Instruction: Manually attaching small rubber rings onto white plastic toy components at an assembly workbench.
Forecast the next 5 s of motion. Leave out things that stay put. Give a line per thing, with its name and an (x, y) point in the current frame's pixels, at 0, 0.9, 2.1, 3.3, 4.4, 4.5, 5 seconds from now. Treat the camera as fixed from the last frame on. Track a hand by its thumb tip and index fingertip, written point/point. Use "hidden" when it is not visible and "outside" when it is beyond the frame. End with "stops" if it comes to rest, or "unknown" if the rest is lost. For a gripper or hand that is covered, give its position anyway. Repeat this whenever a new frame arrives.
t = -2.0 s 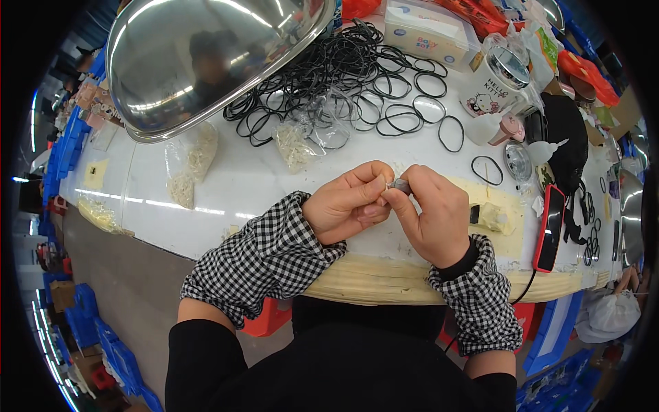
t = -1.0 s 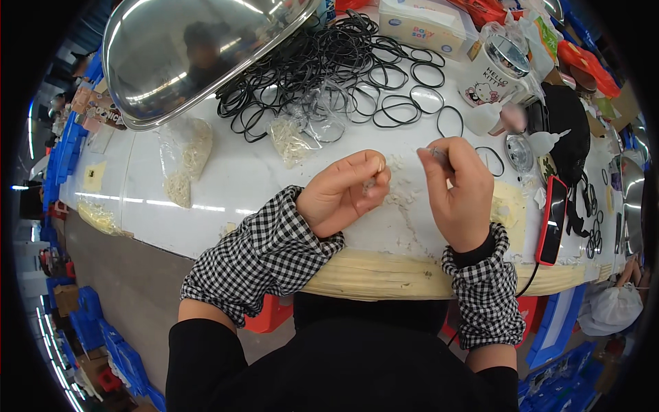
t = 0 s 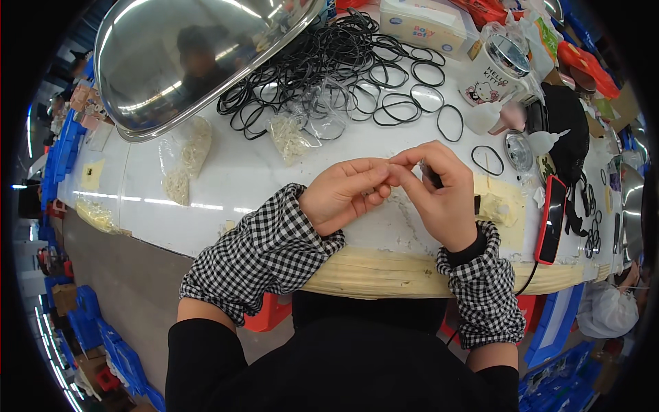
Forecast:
craft knife with black handle: (432, 177) (427, 183) (398, 177) (431, 159) (426, 160) (422, 165) (415, 170)
handful of small plastic toy parts: (373, 190) (381, 172) (377, 175) (361, 170) (361, 181) (369, 191) (367, 186)
left hand: (384, 166)/(401, 171) (376, 155)/(386, 173) (371, 155)/(381, 172) (364, 141)/(374, 153) (371, 154)/(386, 157) (382, 165)/(398, 171) (379, 162)/(386, 170)
right hand: (399, 170)/(401, 160) (390, 174)/(400, 170) (379, 181)/(401, 186) (410, 157)/(422, 157) (409, 157)/(416, 152) (403, 159)/(410, 154) (395, 166)/(403, 161)

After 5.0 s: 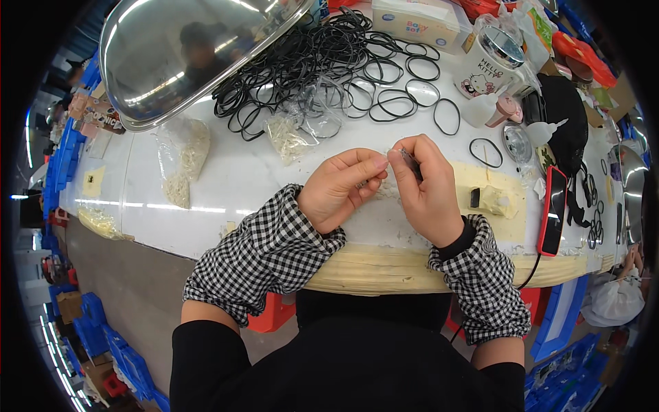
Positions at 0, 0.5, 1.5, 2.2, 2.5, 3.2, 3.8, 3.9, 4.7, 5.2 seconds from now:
craft knife with black handle: (412, 165) (399, 159) (399, 168) (425, 152) (412, 164) (406, 177) (399, 165) (398, 167) (394, 172) (395, 174)
handful of small plastic toy parts: (364, 182) (380, 162) (380, 170) (355, 165) (350, 165) (373, 188) (381, 167) (380, 168) stops
left hand: (376, 158)/(383, 166) (367, 148)/(380, 163) (370, 157)/(385, 169) (354, 149)/(362, 144) (349, 148)/(358, 140) (383, 158)/(394, 178) (368, 154)/(379, 166) stops
right hand: (392, 161)/(400, 156) (381, 171)/(402, 165) (378, 175)/(405, 173) (412, 155)/(424, 158) (406, 172)/(415, 168) (399, 178)/(394, 161) (379, 173)/(406, 171) (379, 174)/(406, 173) (375, 177)/(399, 177) (375, 178)/(403, 180)

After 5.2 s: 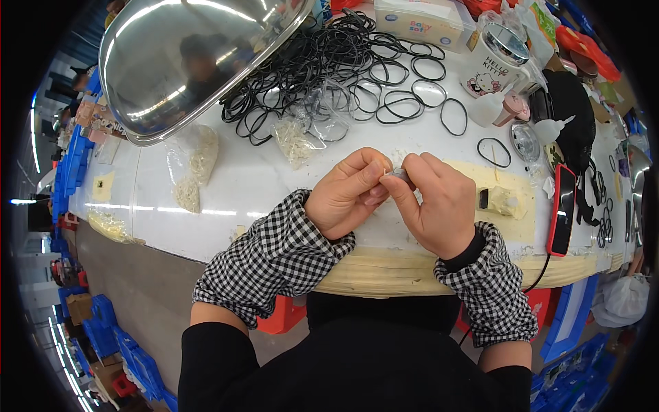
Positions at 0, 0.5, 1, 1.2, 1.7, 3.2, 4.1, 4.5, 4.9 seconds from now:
craft knife with black handle: (403, 176) (406, 173) (414, 162) (427, 164) hidden hidden (451, 201) stops
handful of small plastic toy parts: (384, 174) (387, 174) (357, 162) (333, 145) (329, 103) hidden hidden hidden hidden
clear plastic bag of greyish parts: (327, 112) (327, 112) (327, 112) (327, 112) (354, 113) (332, 102) (323, 102) stops
left hand: (374, 160)/(384, 169) (373, 160)/(385, 171) (357, 137)/(367, 133) (330, 123)/(342, 118) (318, 84)/(327, 81) (304, 58)/(319, 65) (509, 295)/(566, 273) (504, 289)/(566, 282) (495, 315)/(566, 278)
right hand: (382, 181)/(410, 182) (383, 181)/(414, 181) (421, 167)/(432, 168) (431, 168)/(442, 165) (353, 91)/(367, 96) (349, 85)/(359, 92) outside (562, 19)/(555, 12) (564, 32)/(562, 33)

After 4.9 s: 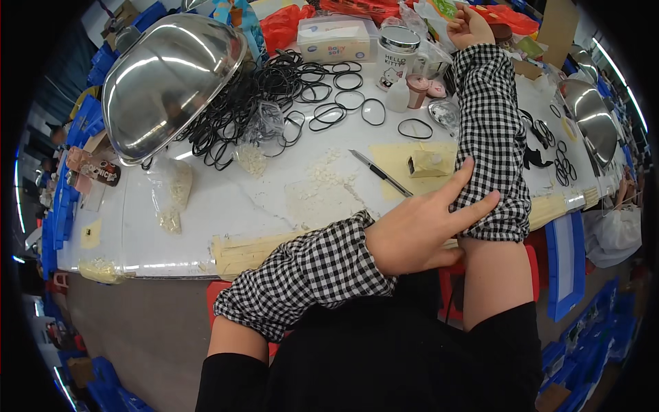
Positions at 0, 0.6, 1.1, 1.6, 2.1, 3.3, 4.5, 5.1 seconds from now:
left hand: (452, 256)/(498, 190) (452, 247)/(498, 205) (454, 252)/(503, 206) (462, 247)/(507, 214) (450, 255)/(485, 235) (407, 238)/(431, 215) (374, 227)/(389, 206) (289, 191)/(288, 188)
right hand: (462, 7)/(460, 9) (465, 5)/(461, 6) (473, 5)/(468, 7) (489, 6)/(486, 9) (453, 79)/(457, 76) (455, 71)/(453, 72) (549, 166)/(547, 159) (538, 160)/(541, 153)

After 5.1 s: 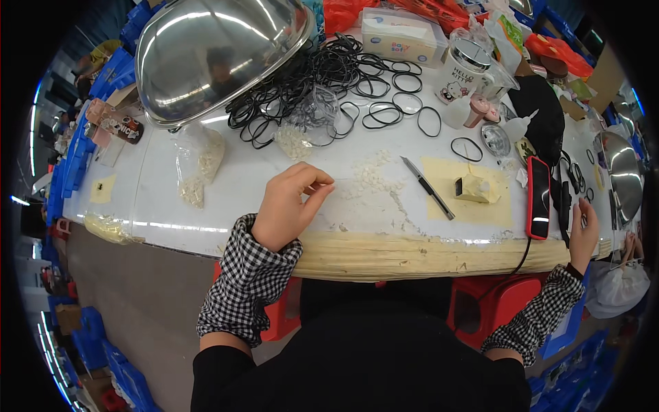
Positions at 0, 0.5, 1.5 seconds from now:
left hand: (329, 187)/(328, 183) (356, 166)/(349, 161) (359, 155)/(347, 156)
right hand: (578, 207)/(582, 201) (432, 177)/(441, 170) (440, 179)/(444, 177)

